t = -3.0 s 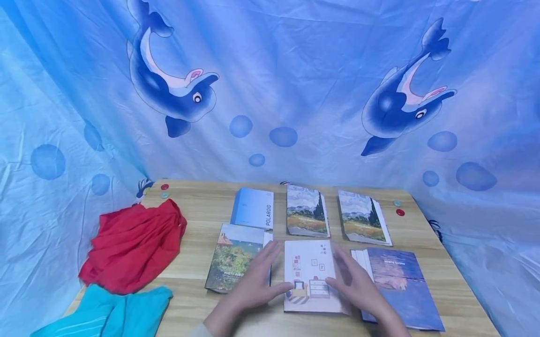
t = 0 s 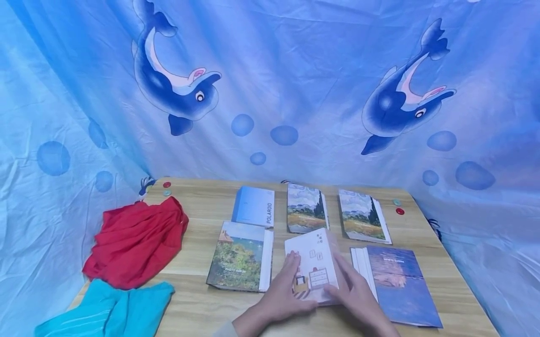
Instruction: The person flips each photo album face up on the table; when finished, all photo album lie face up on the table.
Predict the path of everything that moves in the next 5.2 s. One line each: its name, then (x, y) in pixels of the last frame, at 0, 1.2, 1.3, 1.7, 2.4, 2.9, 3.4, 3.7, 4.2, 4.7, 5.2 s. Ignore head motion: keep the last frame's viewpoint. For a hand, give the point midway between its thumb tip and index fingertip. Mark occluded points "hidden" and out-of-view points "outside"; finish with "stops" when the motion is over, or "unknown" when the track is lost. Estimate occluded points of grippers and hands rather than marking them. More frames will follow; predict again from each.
pale pink photo album with furniture drawing: (313, 268) (325, 263) (325, 262) (326, 257) (320, 257) (316, 260) (314, 262) (312, 263) stops
left hand: (304, 278) (312, 276) (311, 274) (313, 268) (311, 267) (301, 266) (298, 269) (293, 271) (296, 274) (295, 270) (301, 268)
right hand: (325, 272) (337, 255) (336, 254) (333, 250) (328, 253) (322, 260) (322, 263) (319, 266) (320, 268) (322, 268) (339, 263)

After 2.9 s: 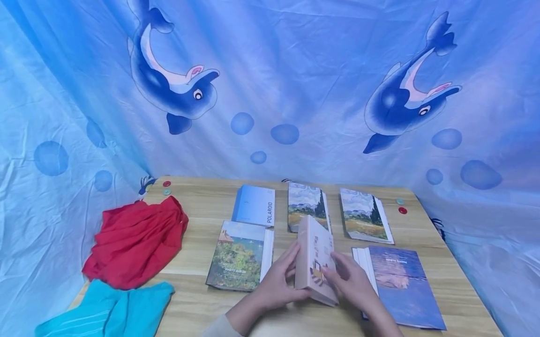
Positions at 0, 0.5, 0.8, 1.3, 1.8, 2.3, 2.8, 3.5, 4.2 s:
left hand: (302, 267) (299, 270) (293, 272) (296, 275) (296, 271) (301, 269) (322, 272) (352, 283) (374, 303)
right hand: (323, 261) (323, 263) (320, 267) (321, 269) (323, 268) (340, 264) (364, 265) (404, 273) (422, 285)

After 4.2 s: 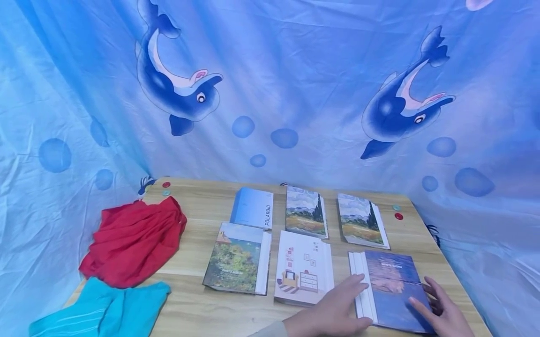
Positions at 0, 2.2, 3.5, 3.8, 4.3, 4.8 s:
dark blue-purple photo album: (392, 291) (393, 282) (370, 264) (371, 265) (358, 265) (369, 272)
left hand: (369, 306) (379, 311) (368, 271) (362, 271) (347, 265) (351, 276)
right hand: (417, 289) (426, 289) (376, 256) (375, 257) (370, 270) (381, 274)

